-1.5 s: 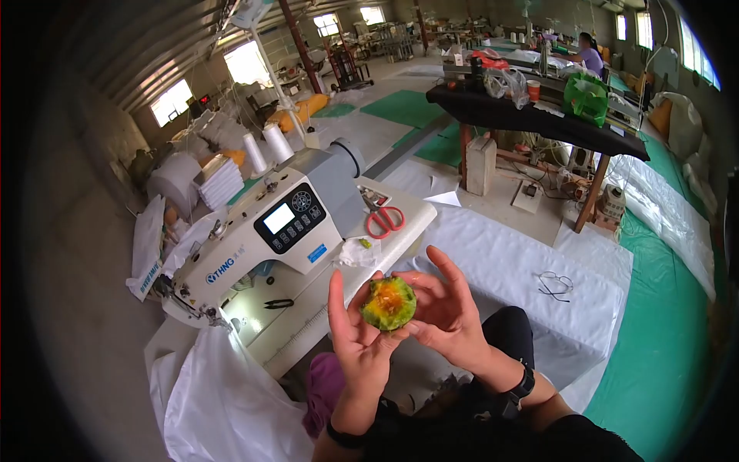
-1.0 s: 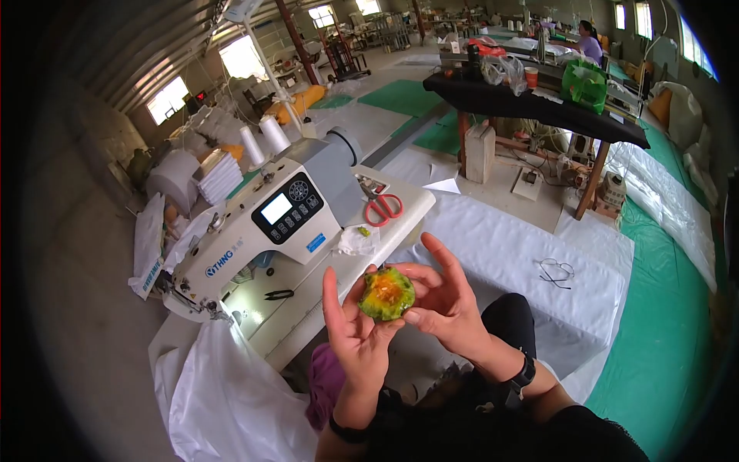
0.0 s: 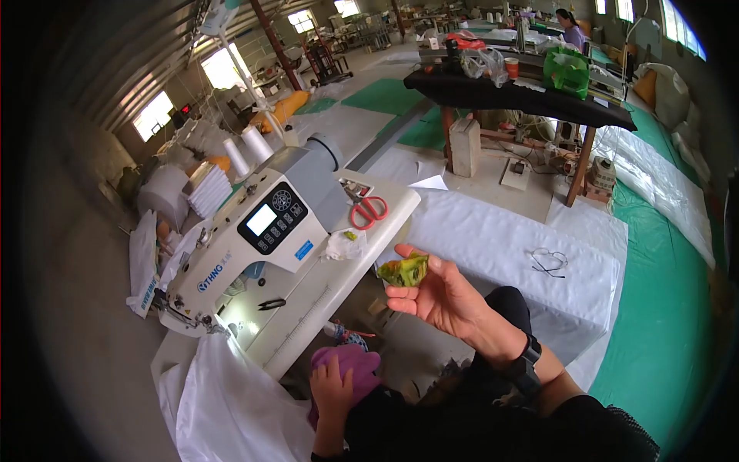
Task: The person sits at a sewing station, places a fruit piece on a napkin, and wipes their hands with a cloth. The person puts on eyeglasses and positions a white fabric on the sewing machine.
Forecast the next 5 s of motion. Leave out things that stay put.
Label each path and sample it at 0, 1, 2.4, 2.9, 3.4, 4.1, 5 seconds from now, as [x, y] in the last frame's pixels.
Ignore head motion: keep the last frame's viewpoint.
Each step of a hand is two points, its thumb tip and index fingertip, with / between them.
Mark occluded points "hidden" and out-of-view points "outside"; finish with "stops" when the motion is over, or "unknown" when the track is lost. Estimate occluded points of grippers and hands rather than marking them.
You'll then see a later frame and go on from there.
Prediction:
green and orange fruit piece: [404, 271] [425, 319] hidden [373, 248] [369, 245] [370, 262] [359, 305]
left hand: [351, 367]/[335, 353] [345, 372]/[336, 364] [344, 371]/[334, 364] [339, 372]/[327, 363] [339, 371]/[327, 364] [349, 327]/[325, 305] [355, 321]/[338, 301]
right hand: [429, 253]/[399, 245] [471, 293]/[375, 260] [484, 377]/[326, 279] [390, 234]/[366, 222] [383, 238]/[378, 221] [388, 252]/[362, 243] [381, 307]/[382, 253]

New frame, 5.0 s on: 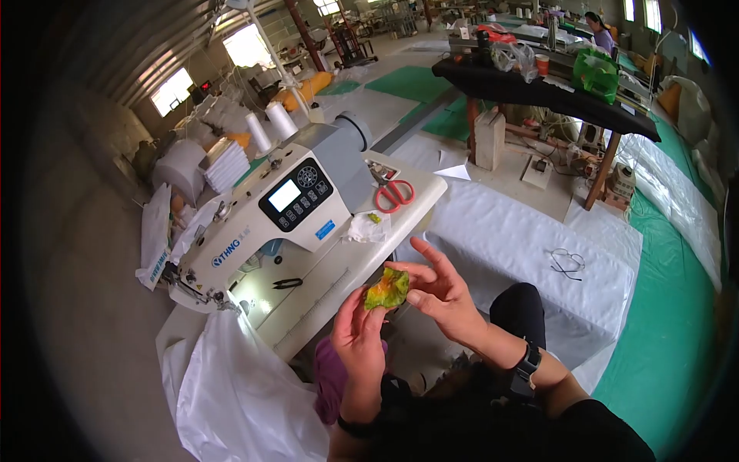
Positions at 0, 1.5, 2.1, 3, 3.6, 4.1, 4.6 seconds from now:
green and orange fruit piece: [387, 290] [374, 235] [364, 219] [367, 222] [368, 222] [365, 221] [364, 228]
left hand: [380, 306]/[363, 284] [332, 337]/[322, 323] [342, 244]/[335, 232] [355, 221]/[353, 221] [356, 226]/[352, 228] [353, 231]/[350, 227] [349, 232]/[348, 227]
right hand: [411, 294]/[415, 238] [389, 242]/[386, 199] [371, 232]/[375, 206] [379, 219]/[386, 209] [382, 220]/[384, 203] [379, 222]/[379, 209] [375, 231]/[380, 226]

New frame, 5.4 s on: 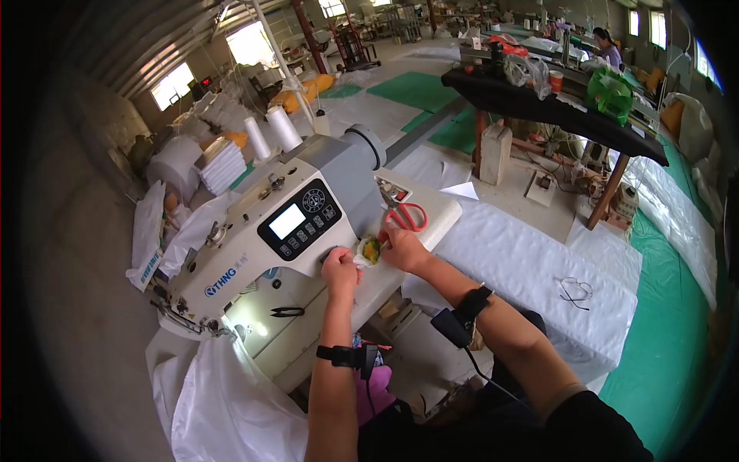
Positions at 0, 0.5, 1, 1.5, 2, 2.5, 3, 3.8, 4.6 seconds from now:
green and orange fruit piece: [371, 249] [372, 253] [370, 263] [384, 286] [428, 204] [423, 199] stops
white napkin: [365, 256] [365, 254] [362, 252] [378, 280] [422, 194] stops
left hand: [350, 251]/[352, 248] [351, 252]/[349, 253] [355, 250]/[356, 246] [370, 270]/[372, 269] [360, 270]/[354, 258] [350, 282]/[343, 270] [352, 284]/[348, 272] [355, 283]/[352, 271] [359, 278]/[350, 267]
right hand: [386, 245]/[384, 235] [368, 252]/[371, 232] [362, 252]/[367, 245] [377, 273]/[381, 269] [427, 192]/[427, 193] [428, 180]/[429, 187] [416, 206]/[433, 197] [462, 233]/[462, 230] [441, 277]/[438, 277]

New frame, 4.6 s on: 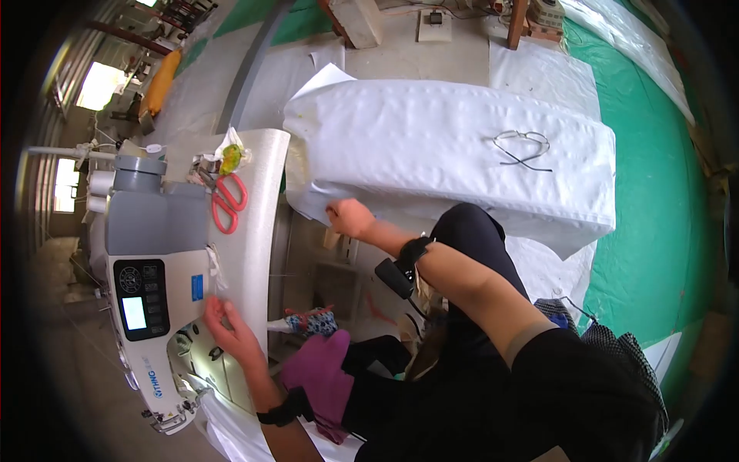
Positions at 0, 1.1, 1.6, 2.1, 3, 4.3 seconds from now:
left hand: [225, 302]/[213, 294] [237, 298]/[218, 291] [237, 297]/[218, 291] [240, 300]/[219, 291] [232, 304]/[213, 295] [306, 411]/[293, 409]
right hand: [330, 210]/[329, 209] [309, 118]/[310, 116] [312, 122]/[315, 122] [311, 131]/[313, 127] [257, 98]/[256, 107] [375, 308]/[376, 307]

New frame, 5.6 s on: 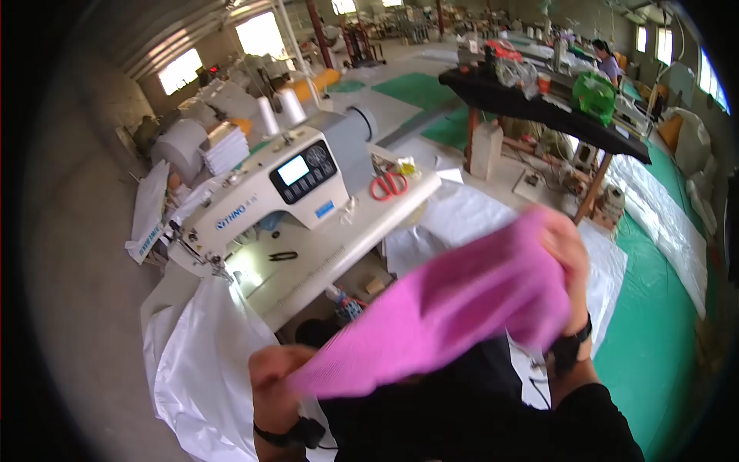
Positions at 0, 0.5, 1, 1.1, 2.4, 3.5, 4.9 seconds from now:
pink cloth: [445, 306] [427, 395] [454, 377] [438, 364] [308, 365] [269, 385] outside
left hand: [310, 371]/[314, 359] [477, 459]/[522, 430] [396, 364]/[408, 325] [372, 342]/[380, 312] [284, 351]/[284, 347] [270, 348]/[270, 349] outside
right hand: [548, 224]/[526, 226] outside [468, 418]/[448, 414] [507, 439]/[488, 435] [282, 345]/[272, 368] [270, 338]/[257, 364] [354, 332]/[349, 342]

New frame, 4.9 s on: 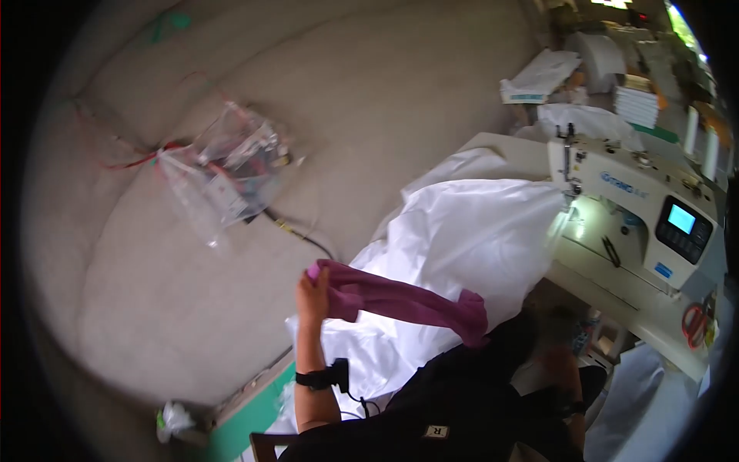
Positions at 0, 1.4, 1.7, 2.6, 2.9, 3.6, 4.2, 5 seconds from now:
pink cloth: [393, 300] [304, 458] [321, 459] [308, 446] hidden hidden hidden hidden
white fabric sheet: [445, 260] [445, 260] [445, 260] [445, 260] [445, 260] [476, 253] [485, 237] [461, 258]
left hand: [323, 269]/[316, 270] [298, 433]/[297, 444] [298, 440]/[295, 456] [220, 422]/[207, 422] [347, 308]/[333, 291] [487, 202]/[480, 190] [491, 187]/[488, 175] [402, 261]/[395, 254]
right hand: [560, 347]/[549, 345] [557, 349]/[552, 351] [551, 355]/[546, 353] [549, 353]/[546, 354] [557, 353]/[554, 355] [564, 335]/[561, 332] [475, 286]/[473, 279] [474, 325]/[464, 317]

